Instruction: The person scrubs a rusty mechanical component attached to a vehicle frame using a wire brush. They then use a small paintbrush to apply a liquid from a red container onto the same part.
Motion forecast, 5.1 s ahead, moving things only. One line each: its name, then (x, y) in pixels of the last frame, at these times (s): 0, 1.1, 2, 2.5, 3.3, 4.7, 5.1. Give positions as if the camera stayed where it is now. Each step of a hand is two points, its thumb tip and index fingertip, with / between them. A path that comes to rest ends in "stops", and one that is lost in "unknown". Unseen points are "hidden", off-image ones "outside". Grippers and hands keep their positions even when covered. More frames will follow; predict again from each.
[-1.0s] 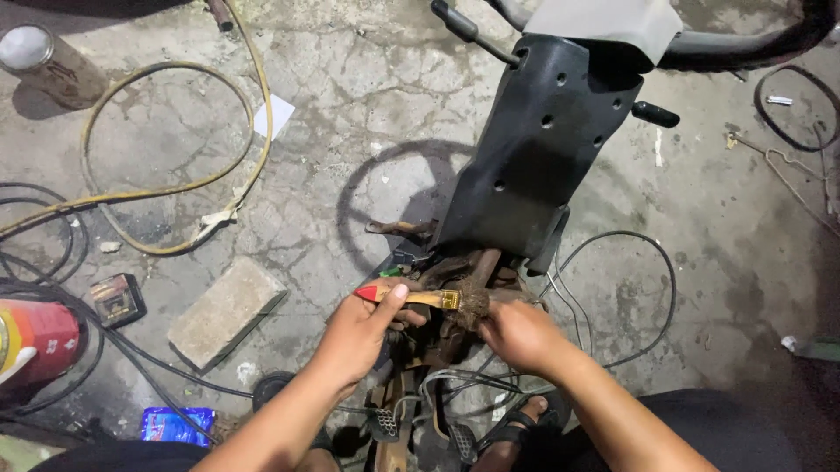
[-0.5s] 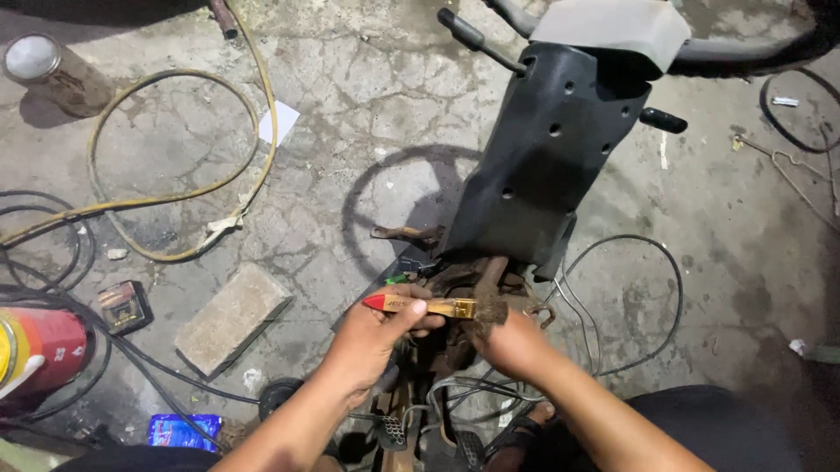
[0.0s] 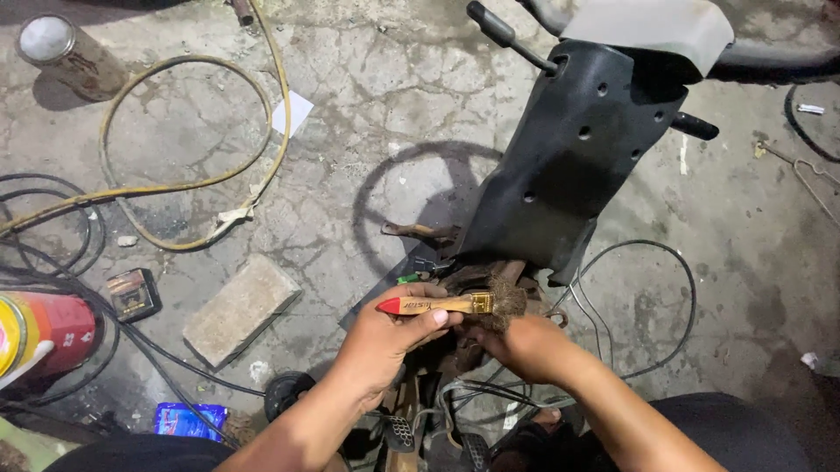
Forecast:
small wooden paintbrush with red tip: (449, 304) (455, 311) (442, 302) (457, 308) (482, 315) (504, 326) (524, 325)
left hand: (444, 315)/(442, 295) (449, 307)/(444, 307) (426, 296)/(437, 293) (443, 306)/(446, 303) (456, 354)/(487, 343) (479, 367)/(507, 358) (502, 361)/(525, 352)
right hand: (476, 337)/(486, 339) (487, 326)/(490, 339) (543, 316)/(530, 279) (518, 313)/(500, 277) (548, 304)/(529, 267) (573, 331)/(554, 312) (604, 314)/(594, 300)

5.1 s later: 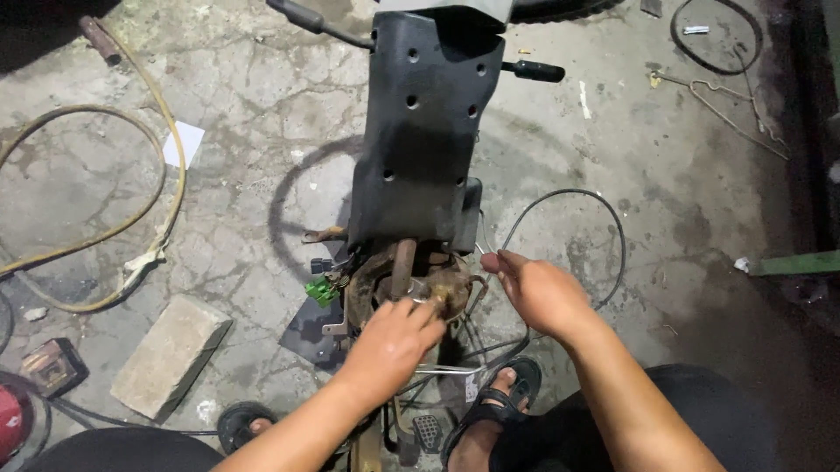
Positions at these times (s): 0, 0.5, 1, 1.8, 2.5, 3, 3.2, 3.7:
small wooden paintbrush with red tip: (434, 302) (462, 317) (417, 293) (315, 366) (320, 375) (320, 366) (319, 362) (333, 356)
left hand: (420, 342)/(439, 327) (460, 342)/(462, 345) (402, 336)/(414, 327) (298, 422)/(325, 398) (295, 425)/(329, 392) (292, 410)/(329, 380) (323, 395)/(333, 382) (308, 400)/(346, 373)
right hand: (500, 272)/(494, 261) (524, 292)/(520, 284) (466, 311)/(462, 295) (437, 301)/(431, 284) (428, 302)/(415, 286) (420, 319)/(412, 302) (408, 339)/(387, 319) (395, 321)/(379, 302)

